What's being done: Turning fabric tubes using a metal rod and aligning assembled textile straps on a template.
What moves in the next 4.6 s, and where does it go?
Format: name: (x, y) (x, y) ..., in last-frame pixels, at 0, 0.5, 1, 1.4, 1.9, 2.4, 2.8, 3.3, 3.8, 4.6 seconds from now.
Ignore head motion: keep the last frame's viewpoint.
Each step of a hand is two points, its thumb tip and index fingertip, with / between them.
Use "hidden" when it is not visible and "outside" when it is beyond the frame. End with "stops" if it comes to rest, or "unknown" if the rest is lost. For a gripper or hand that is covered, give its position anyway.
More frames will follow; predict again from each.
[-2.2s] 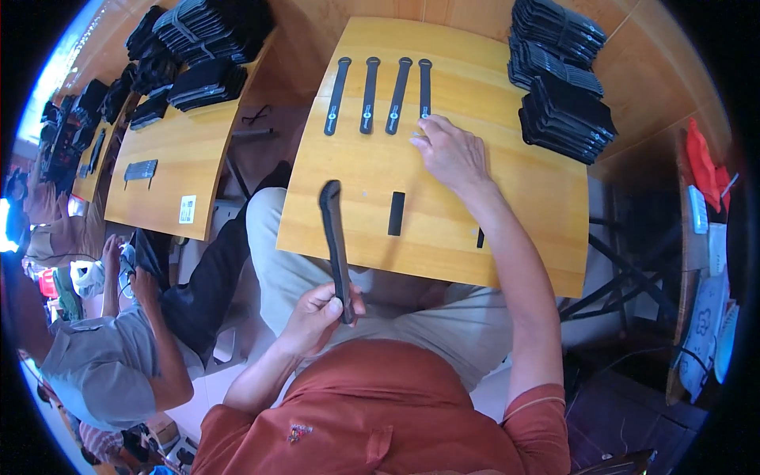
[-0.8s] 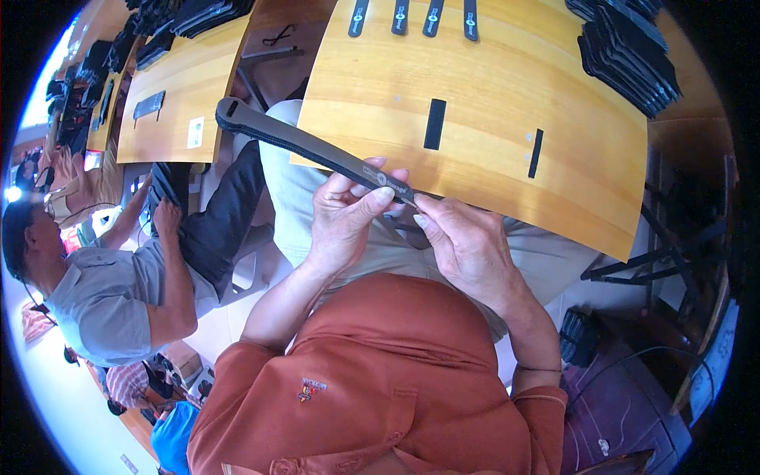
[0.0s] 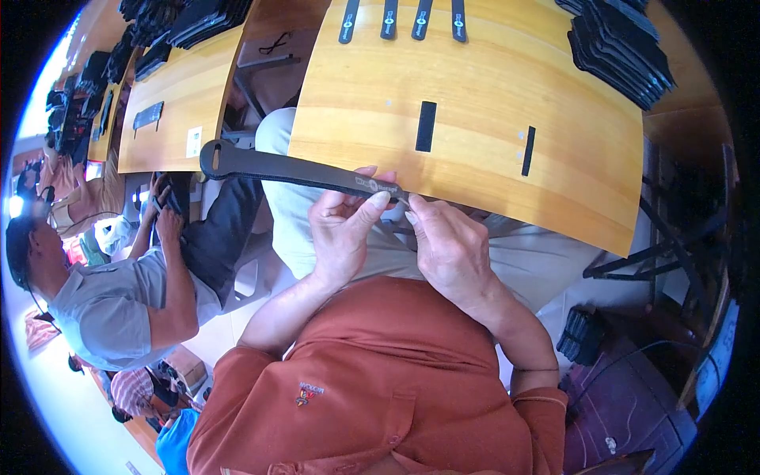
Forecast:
bundle of black hook-and-loop straps: (302, 173) (306, 189) (307, 192) (310, 200) (312, 207) (331, 218) (356, 179) (363, 184) (363, 196) (377, 194)
thin metal rod tool: (404, 203) (402, 199) (405, 197) (408, 200) hidden hidden hidden hidden (431, 296) hidden
left hand: (382, 199)/(371, 166) (387, 203)/(376, 175) (385, 201)/(374, 177) (397, 205)/(389, 179) (402, 207)/(395, 185) (399, 236)/(401, 217) (399, 246)/(411, 219) (406, 260)/(416, 227) (411, 275)/(416, 254) (399, 282)/(411, 263)
right hand: (415, 220)/(414, 200) (413, 214)/(412, 197) (413, 208)/(412, 191) (417, 214)/(414, 196) (420, 222)/(414, 201) (438, 232)/(415, 212) (427, 253)/(413, 238) (421, 252)/(418, 248) (418, 280)/(417, 265) (408, 282)/(407, 269)

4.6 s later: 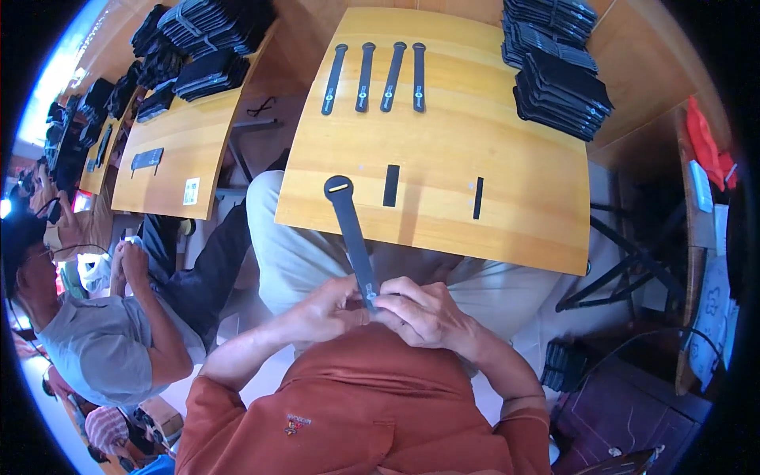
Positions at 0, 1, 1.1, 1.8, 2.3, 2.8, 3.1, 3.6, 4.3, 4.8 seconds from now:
bundle of black hook-and-loop straps: (354, 242) (374, 243) (386, 244) (320, 248) (324, 242) (332, 224) (328, 218) (309, 207) (302, 223) (298, 227)
black strap with logo: hidden hidden hidden (523, 46) (457, 80) (441, 75) (442, 76) (442, 93) stops
thin metal rod tool: hidden (396, 327) (398, 322) hidden hidden hidden hidden hidden (383, 255) (377, 254)
left hand: (375, 317)/(385, 300) (362, 309)/(375, 287) (358, 308)/(372, 291) (313, 309)/(325, 294) (309, 278)/(337, 280) (327, 269)/(350, 257) (336, 268)/(355, 250) (352, 248)/(351, 212) (363, 256)/(362, 222) (363, 255)/(358, 221)
right hand: (383, 317)/(381, 303) (375, 307)/(366, 300) (370, 308)/(365, 301) (589, 37)/(590, 30) (463, 112)/(461, 108) (445, 111)/(446, 106) (443, 117)/(448, 103) (405, 237)/(402, 222) (385, 264)/(383, 245) (386, 268)/(386, 253)

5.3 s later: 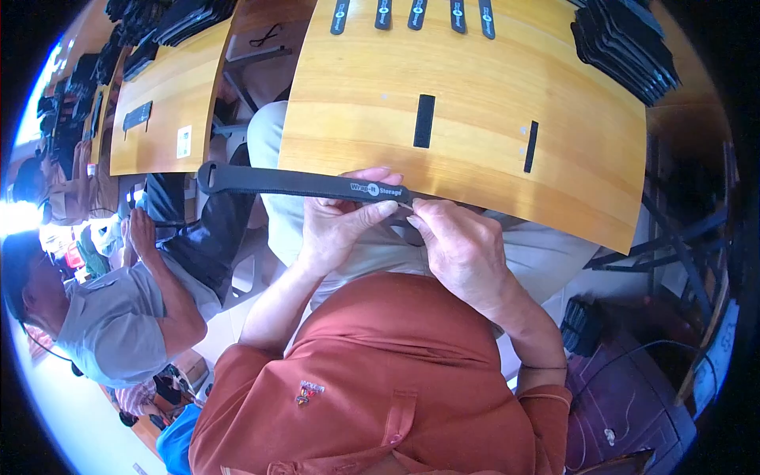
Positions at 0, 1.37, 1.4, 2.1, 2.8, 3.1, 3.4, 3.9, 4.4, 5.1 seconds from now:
bundle of black hook-and-loop straps: (304, 184) (343, 260) (344, 261) (326, 180) (331, 170) (318, 185) (317, 191) (335, 185) (393, 225) (387, 237)
thin metal rod tool: (406, 207) (408, 193) (409, 193) hidden hidden hidden hidden hidden hidden (523, 227)
left hand: (390, 211)/(383, 169) (398, 205)/(389, 186) (398, 205)/(389, 186) (391, 214)/(399, 190) (402, 219)/(399, 190) (402, 226)/(400, 202) (398, 224)/(394, 203) (401, 243)/(403, 218) (394, 274)/(424, 254) (380, 281)/(396, 273)
right hand: (422, 222)/(419, 206) (424, 208)/(419, 200) (425, 207)/(419, 199) (428, 226)/(427, 218) (424, 228)/(414, 210) (424, 236)/(410, 206) (418, 233)/(405, 206) (424, 251)/(408, 234) (432, 276)/(412, 273) (478, 212)/(481, 213)

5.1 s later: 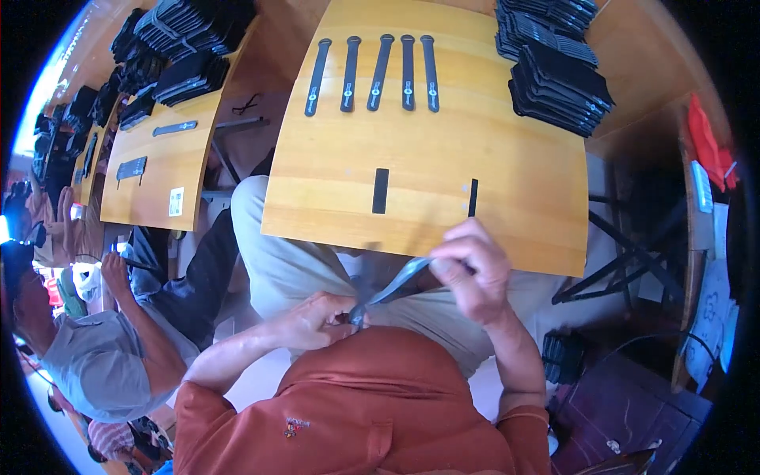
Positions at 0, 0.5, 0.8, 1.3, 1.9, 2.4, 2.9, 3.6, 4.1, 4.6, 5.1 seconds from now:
bundle of black hook-and-loop straps: (356, 291) (354, 282) (324, 263) (318, 249) (330, 233) (308, 223) (304, 222) (293, 228) (287, 242) (293, 256) (294, 275)
black strap with logo: (392, 285) (593, 77) (570, 82) (490, 55) (458, 67) (458, 89) stops
thin metal rod tool: (465, 266) (652, 176) hidden hidden hidden (470, 156) (386, 274) (378, 273) (376, 262) (377, 268) (384, 275)
left hand: (353, 329)/(366, 322) (323, 321)/(327, 324) (316, 319)/(322, 315) (320, 300)/(331, 300) (320, 280)/(349, 275) (336, 271)/(350, 252) (349, 258)/(358, 239) (351, 263)/(354, 242) (354, 264)/(354, 245) (360, 268)/(361, 257) (374, 282)/(371, 259)
right hand: (426, 259)/(428, 259) (657, 135)/(652, 125) (609, 88)/(611, 81) (519, 68)/(517, 63) (461, 105)/(462, 103) (458, 160)/(463, 142) (387, 284)/(385, 266) (387, 284)/(382, 268) (389, 279)/(382, 259) (392, 281)/(384, 262) (391, 283)/(387, 271)

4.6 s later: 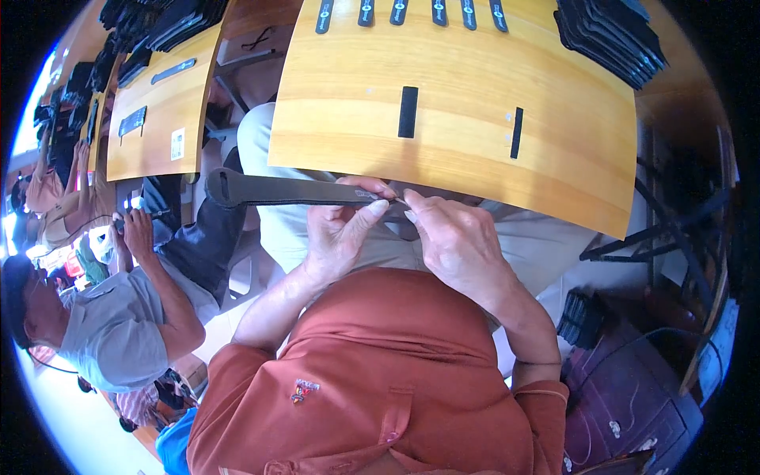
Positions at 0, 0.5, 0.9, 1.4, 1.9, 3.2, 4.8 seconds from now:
bundle of black hook-and-loop straps: (302, 191) (304, 213) (317, 183) (333, 175) (331, 168) (353, 175) (380, 215)
thin metal rod tool: (401, 203) (411, 212) (418, 230) (432, 241) hidden hidden (692, 91)
left hand: (382, 203)/(384, 190) (397, 220)/(395, 192) (399, 239)/(401, 219) (412, 255)/(409, 233) (416, 214)/(408, 186) (402, 248)/(413, 228) (339, 275)/(342, 281)
right hand: (419, 220)/(410, 197) (418, 222)/(414, 208) (426, 241)/(426, 234) (422, 248)/(422, 249) (419, 221)/(419, 191) (418, 251)/(412, 235) unknown

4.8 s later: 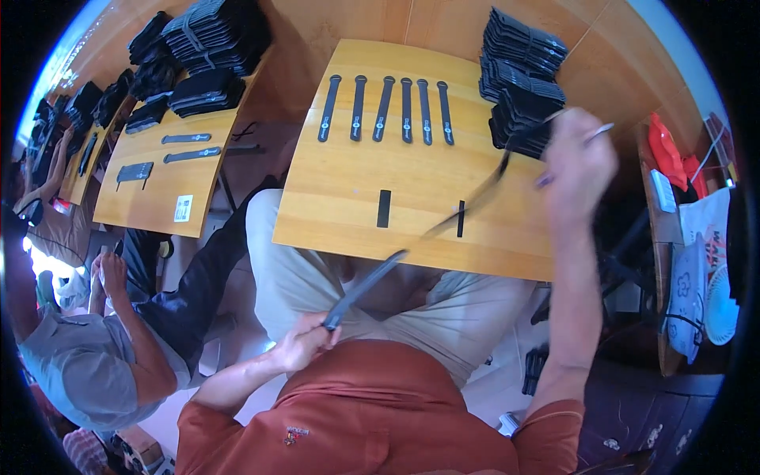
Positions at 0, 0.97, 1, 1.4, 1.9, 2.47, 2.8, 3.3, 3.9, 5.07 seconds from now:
bundle of black hook-and-loop straps: (362, 287) (304, 276) (305, 277) (318, 254) (337, 243) (318, 228) (312, 253) (309, 255) (303, 271) (300, 272)
black strap with logo: (494, 178) (500, 107) (492, 114) (476, 121) (475, 115) (464, 134) stops
thin metal rod tool: (577, 152) hidden hidden hidden (482, 153) (413, 262) (393, 275) (389, 280) (384, 285) (389, 287)
left hand: (327, 337)/(330, 342) (311, 329)/(319, 331) (311, 328)/(320, 329) (311, 294)/(342, 301) (350, 294)/(367, 287) (364, 265)/(370, 248) (365, 276)/(370, 263) (367, 282)/(371, 269) (370, 290)/(373, 275) (375, 294)/(376, 281)
right hand: (560, 113)/(557, 119) (520, 109)/(522, 106) (511, 118)/(513, 115) (479, 157)/(478, 152) (477, 155)/(476, 143) (413, 264)/(410, 244) (393, 282)/(391, 268) (393, 287)/(388, 276) (393, 292)/(392, 287) (393, 296)/(390, 286)

